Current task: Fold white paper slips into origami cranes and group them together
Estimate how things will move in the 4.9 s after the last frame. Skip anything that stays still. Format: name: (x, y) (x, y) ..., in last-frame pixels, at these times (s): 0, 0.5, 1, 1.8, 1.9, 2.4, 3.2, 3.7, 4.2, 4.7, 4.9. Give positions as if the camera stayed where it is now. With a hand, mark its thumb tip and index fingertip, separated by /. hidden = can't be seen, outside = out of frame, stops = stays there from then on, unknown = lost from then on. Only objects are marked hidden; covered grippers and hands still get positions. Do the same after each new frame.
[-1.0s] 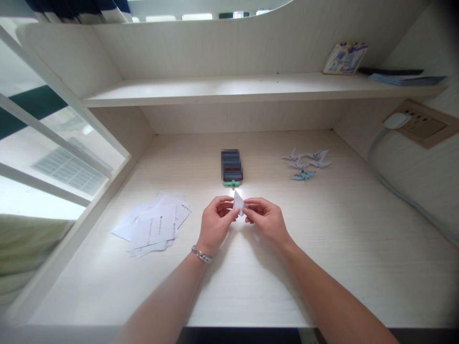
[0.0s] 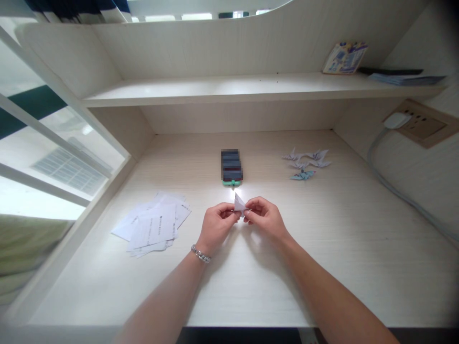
partly folded white paper slip: (240, 204) (242, 212) (238, 211) (239, 212) (240, 213) (236, 212) (231, 213) (235, 217) (238, 208) (240, 210) (242, 209)
left hand: (242, 214)/(243, 210) (239, 212)/(240, 211) (239, 207)/(237, 208) (241, 210)/(238, 206) (241, 210)/(238, 205) (238, 209)/(233, 201) (227, 201)/(227, 206) (231, 202)/(230, 204) (228, 200)/(238, 200) (239, 209)/(239, 206) (242, 212)/(236, 201)
right hand: (244, 213)/(246, 208) (244, 214)/(244, 212) (238, 217)/(248, 213) (242, 209)/(243, 216) (242, 209)/(244, 217) (236, 216)/(241, 224) (237, 224)/(241, 233) (240, 214)/(237, 216) (244, 213)/(240, 204) (246, 206)/(243, 207) (245, 207)/(246, 203)

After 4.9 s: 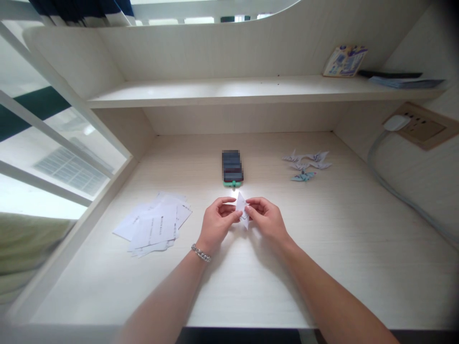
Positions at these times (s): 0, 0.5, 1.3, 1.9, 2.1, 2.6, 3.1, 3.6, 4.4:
left hand: (242, 213)/(237, 201) (241, 212)/(238, 207) (235, 217)/(242, 214) (235, 207)/(234, 204) (237, 208)/(236, 205) (236, 206)/(234, 204) (239, 210)/(236, 205) (243, 212)/(240, 208) (239, 209)/(238, 210)
right hand: (246, 208)/(246, 204) (246, 210)/(249, 207) (243, 216)/(243, 214) (238, 215)/(243, 222) (238, 217)/(241, 224) (240, 218)/(244, 224) (238, 217)/(242, 207) (244, 209)/(245, 215) (239, 217)/(241, 219)

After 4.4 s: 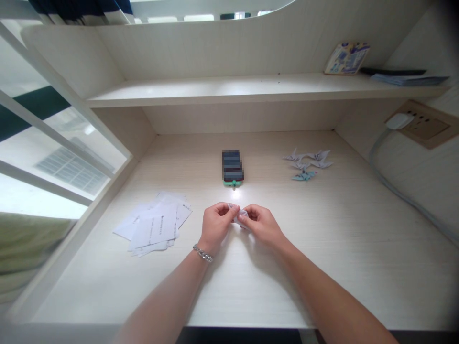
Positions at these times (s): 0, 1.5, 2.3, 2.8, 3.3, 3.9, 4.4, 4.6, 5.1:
left hand: (239, 209)/(238, 210) (239, 210)/(234, 205) (241, 214)/(241, 210) stops
right hand: (239, 217)/(241, 218) (244, 214)/(245, 208) (245, 214)/(244, 210) (244, 216)/(241, 212) (245, 218)/(242, 214) (244, 216)/(245, 214) (244, 214)/(246, 212) (242, 215)/(245, 213) (243, 218)/(249, 215)

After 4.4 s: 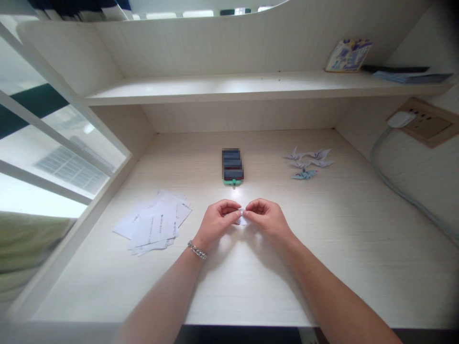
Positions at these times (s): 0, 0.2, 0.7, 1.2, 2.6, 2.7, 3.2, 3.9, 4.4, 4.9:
right hand: (244, 213)/(246, 211) (242, 214)/(245, 212) (243, 216)/(249, 213) (245, 217)/(248, 213) (242, 216)/(243, 204) (243, 214)/(243, 205) (245, 211)/(241, 203) (245, 212)/(243, 208) (244, 217)/(243, 214) (245, 216)/(241, 212)

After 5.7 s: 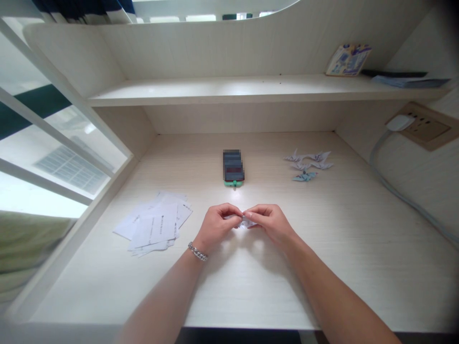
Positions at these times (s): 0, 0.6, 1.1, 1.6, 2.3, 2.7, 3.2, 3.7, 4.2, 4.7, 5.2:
partly folded white paper slip: (246, 221) (243, 220) (242, 220) (243, 220) (242, 218) (243, 219) (245, 219) (245, 216) (241, 205) (242, 216) (242, 219)
left hand: (241, 219)/(244, 218) (240, 217)/(245, 214) (243, 216)/(242, 213) (243, 215)/(243, 214) (242, 215)/(235, 208) (242, 213)/(241, 208) (241, 216)/(235, 209) (239, 214)/(236, 208) (241, 210)/(241, 204) (241, 214)/(243, 210) (243, 216)/(244, 213)
right hand: (246, 216)/(243, 216) (246, 216)/(245, 214) (244, 216)/(243, 215) (245, 215)/(244, 214) (243, 216)/(245, 212) (247, 215)/(252, 212) (249, 215)/(245, 209) (255, 206)/(251, 204) (246, 208)/(238, 204) (243, 215)/(239, 218) (245, 215)/(242, 217)

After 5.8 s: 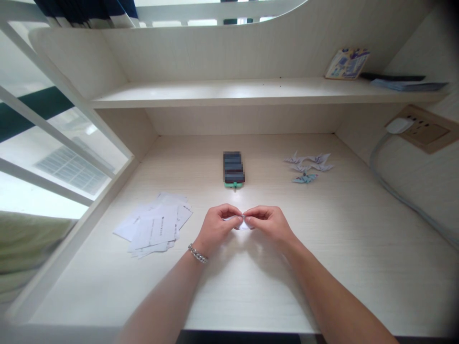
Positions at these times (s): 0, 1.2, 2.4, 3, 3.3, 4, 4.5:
partly folded white paper slip: (244, 224) (243, 220) (243, 220) (244, 222) (244, 223) (243, 222) (242, 211)
left hand: (241, 220)/(242, 217) (241, 217)/(240, 212) (245, 220)/(241, 212) (244, 220)/(240, 213) (244, 220)/(240, 212) (241, 216)/(238, 209) (241, 211)/(236, 204)
right hand: (247, 221)/(243, 216) (247, 217)/(245, 214) (248, 218)/(244, 216) (248, 217)/(246, 217) (248, 218)/(245, 216) (249, 217)/(244, 211) (248, 210)/(246, 215)

